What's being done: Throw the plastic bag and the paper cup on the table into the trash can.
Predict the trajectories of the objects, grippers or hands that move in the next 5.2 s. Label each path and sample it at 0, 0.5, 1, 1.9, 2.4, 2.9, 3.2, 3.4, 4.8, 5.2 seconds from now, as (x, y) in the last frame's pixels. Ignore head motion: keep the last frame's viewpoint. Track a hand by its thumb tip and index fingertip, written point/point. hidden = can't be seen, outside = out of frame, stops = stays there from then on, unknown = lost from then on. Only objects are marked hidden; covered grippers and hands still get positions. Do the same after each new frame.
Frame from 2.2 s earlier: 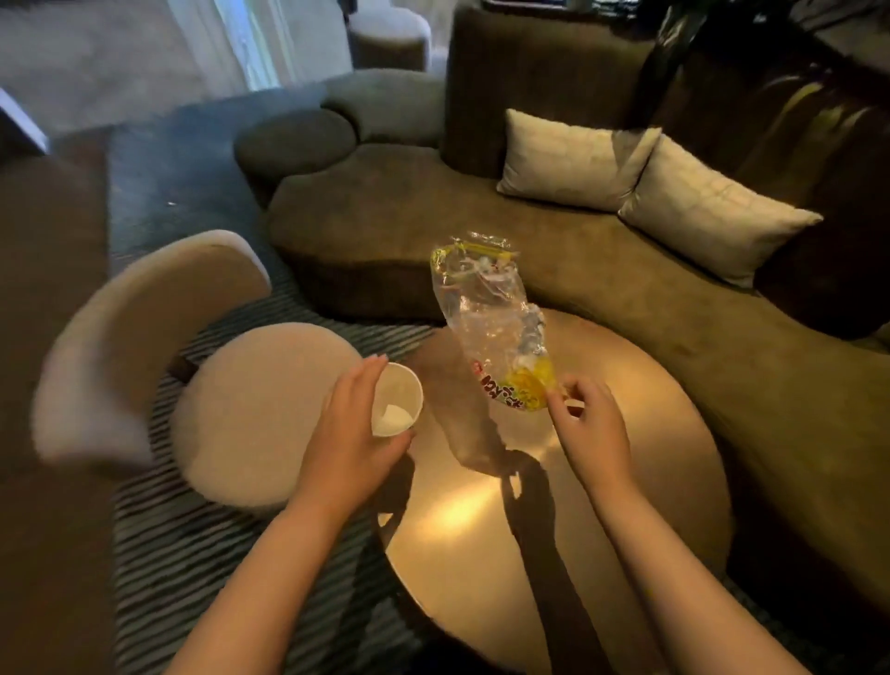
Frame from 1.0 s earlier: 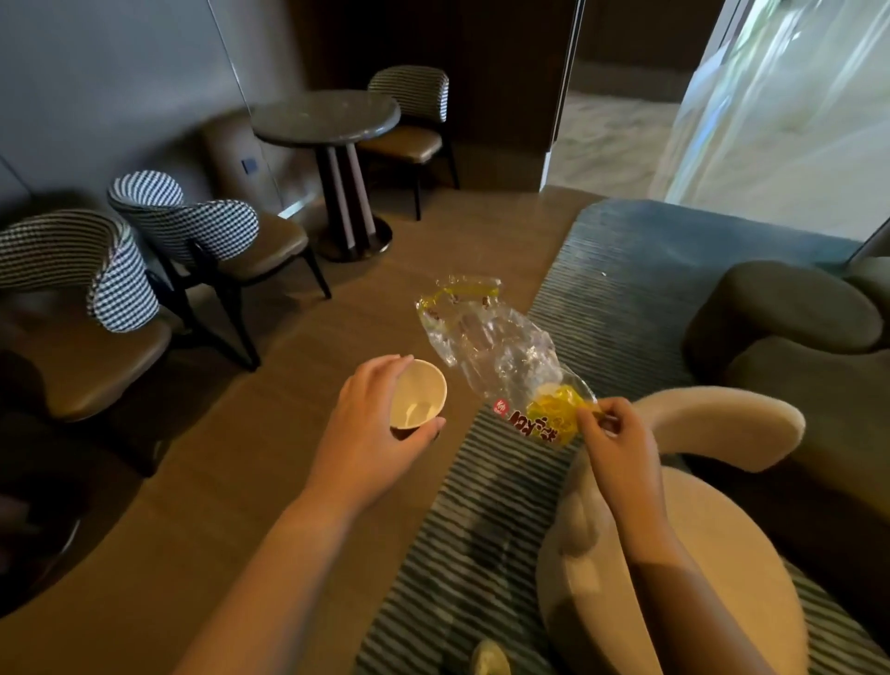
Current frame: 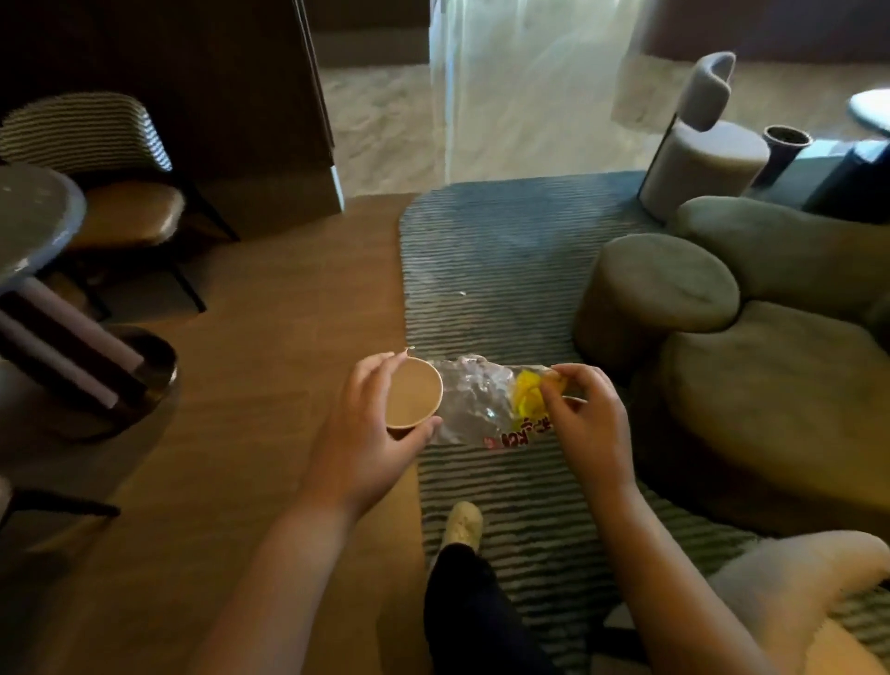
clear plastic bag with yellow print: (494, 402) (482, 201) (505, 110) (605, 13) outside outside outside outside (822, 51) (809, 86)
red paper cup: (410, 394) (431, 144) (470, 53) outside outside outside outside outside (827, 19) (811, 64)
left hand: (443, 419)/(409, 350) (447, 182)/(434, 146) (479, 90)/(478, 67) outside outside outside outside outside (817, 35)/(828, 37) (803, 78)/(813, 80)
right hand: (541, 381)/(545, 370) (518, 179)/(521, 174) (528, 96)/(530, 93) outside outside outside outside outside (821, 53)/(820, 56) (808, 89)/(807, 92)

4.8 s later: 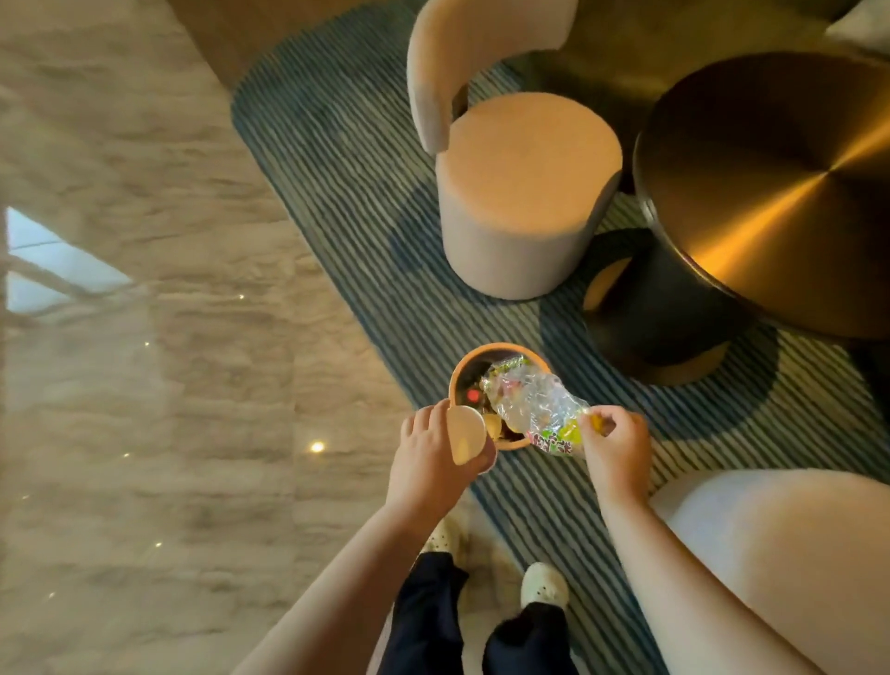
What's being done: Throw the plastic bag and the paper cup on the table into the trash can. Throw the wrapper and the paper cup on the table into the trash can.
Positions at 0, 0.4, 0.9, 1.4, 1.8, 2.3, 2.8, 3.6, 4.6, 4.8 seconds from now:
red paper cup: (467, 437) (486, 409) (510, 420) (510, 420) hidden hidden hidden hidden hidden hidden
left hand: (491, 445)/(447, 390) (504, 415)/(470, 381) (518, 414)/(493, 370) outside unknown
right hand: (585, 414)/(587, 413) (557, 400)/(558, 399) (558, 398)/(555, 396) outside unknown

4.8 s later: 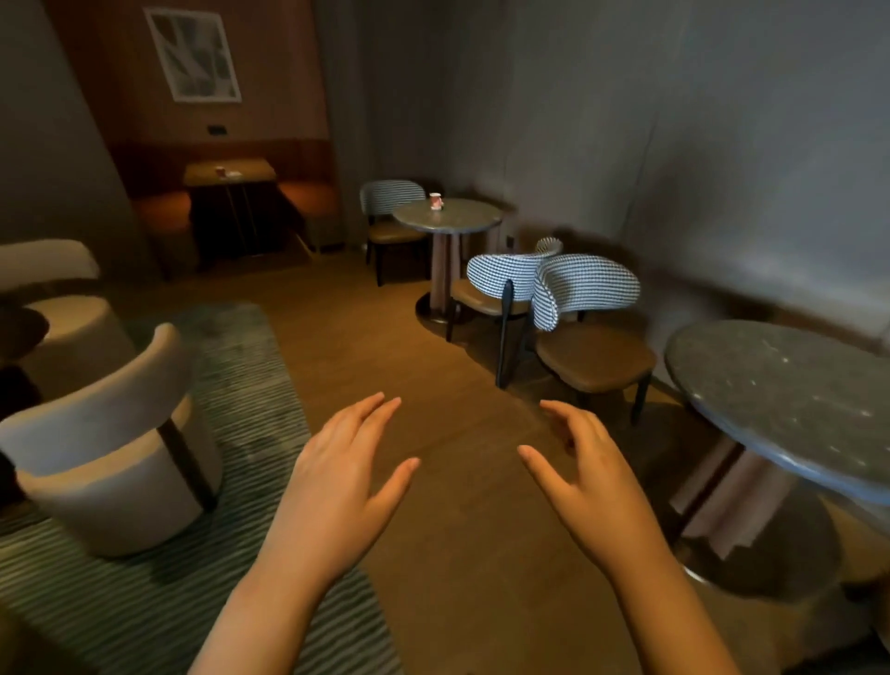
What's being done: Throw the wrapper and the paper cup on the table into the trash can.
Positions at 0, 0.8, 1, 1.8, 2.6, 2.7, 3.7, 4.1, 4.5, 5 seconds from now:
red paper cup: (435, 199) (435, 199) (435, 199) (435, 199) (435, 199) (435, 199) (437, 193) (444, 159) (419, 159) (401, 186)
crumpled red and white wrapper: (437, 207) (437, 207) (437, 207) (437, 207) (437, 207) (437, 207) (436, 205) (448, 169) (416, 169) (377, 199)
left hand: (420, 457)/(400, 385) (358, 220)/(351, 203) (374, 208)/(369, 193) (381, 171)/(377, 163) (413, 167)/(411, 160) (417, 168)/(415, 160) (435, 193)/(440, 190) (441, 162)/(448, 153) (411, 161)/(426, 152) (391, 186)/(409, 176)
right hand: (517, 445)/(536, 393) (395, 216)/(409, 208) (408, 222)/(425, 213) (411, 181)/(420, 175) (432, 175)/(441, 173) (434, 176)/(442, 174) (436, 198)/(440, 201) (445, 166)/(448, 161) (412, 163)/(415, 159) (375, 189)/(375, 186)

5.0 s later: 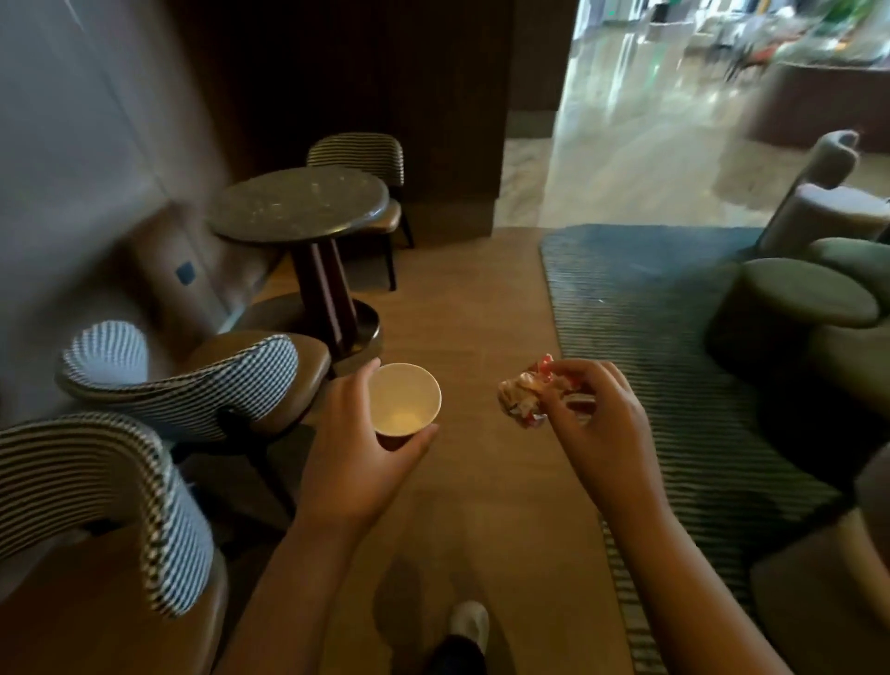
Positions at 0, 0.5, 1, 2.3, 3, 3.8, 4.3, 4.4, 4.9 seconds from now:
red paper cup: (403, 402) (565, 234) (649, 167) (749, 99) (783, 84) (812, 75) (866, 77) (878, 77) outside
crumpled red and white wrapper: (533, 394) (634, 244) (693, 182) (784, 104) (806, 89) (840, 79) (886, 88) outside outside
left hand: (441, 426)/(378, 348) (589, 231)/(571, 191) (669, 160)/(659, 132) (766, 87)/(761, 73) (793, 71)/(792, 60) (818, 64)/(822, 55) (872, 63)/(879, 59) (884, 62)/outside outside
right hand: (536, 392)/(544, 366) (640, 230)/(647, 219) (700, 168)/(706, 160) (789, 92)/(794, 87) (808, 81)/(815, 75) (841, 76)/(846, 73) (885, 91)/(889, 87) outside outside

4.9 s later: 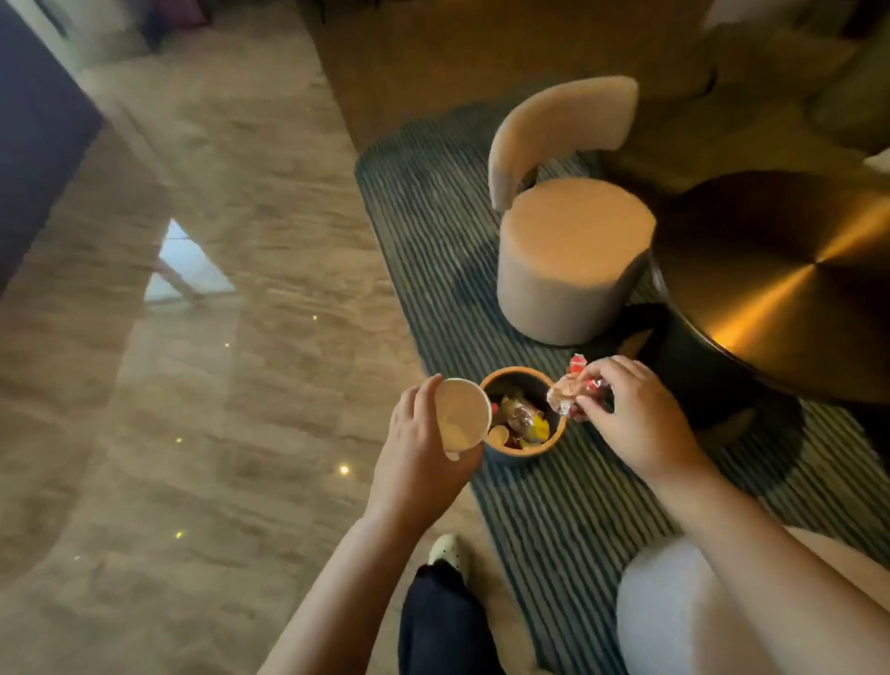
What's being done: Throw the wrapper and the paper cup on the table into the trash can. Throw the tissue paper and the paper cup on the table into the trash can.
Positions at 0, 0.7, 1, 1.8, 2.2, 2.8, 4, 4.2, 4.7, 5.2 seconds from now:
red paper cup: (460, 416) (494, 385) (505, 400) (498, 365) hidden hidden hidden hidden hidden hidden
crumpled red and white wrapper: (573, 390) (546, 369) (530, 378) (532, 328) hidden hidden hidden hidden hidden hidden
left hand: (483, 441)/(441, 372) (509, 383)/(488, 352) (515, 405)/(493, 365) (708, 221)/(741, 113) unknown
right hand: (579, 403)/(581, 383) (551, 368)/(559, 363) (541, 371)/(552, 360) (776, 268)/(874, 227) unknown

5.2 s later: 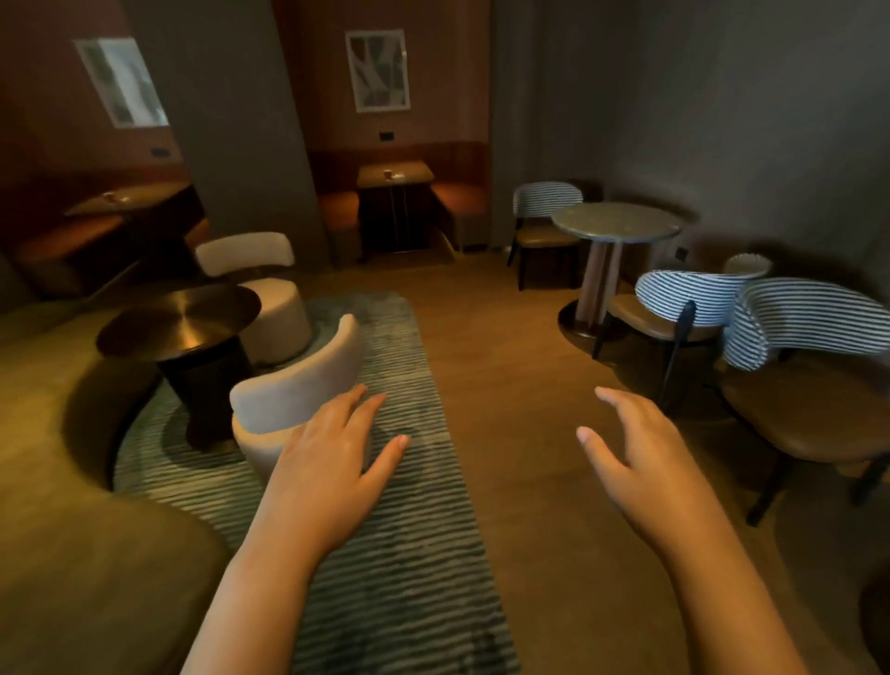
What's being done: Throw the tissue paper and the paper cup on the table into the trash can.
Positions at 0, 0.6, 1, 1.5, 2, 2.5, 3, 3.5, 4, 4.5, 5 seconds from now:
left hand: (406, 434)/(387, 379) (413, 235)/(398, 231) (437, 201)/(428, 194) (435, 173)/(426, 170) (430, 155)/(424, 154) (429, 148)/(422, 143) (410, 146)/(403, 142) (403, 145)/(397, 140) (396, 152)/(388, 147) (391, 168)/(384, 163) (390, 172)/(385, 168)
right hand: (577, 422)/(593, 375) (471, 244)/(481, 227) (476, 197)/(481, 195) (462, 174)/(463, 172) (447, 155)/(447, 155) (440, 148)/(442, 144) (421, 147)/(421, 142) (415, 146)/(416, 143) (404, 157)/(403, 153) (397, 176)/(395, 173) (397, 177)/(396, 177)

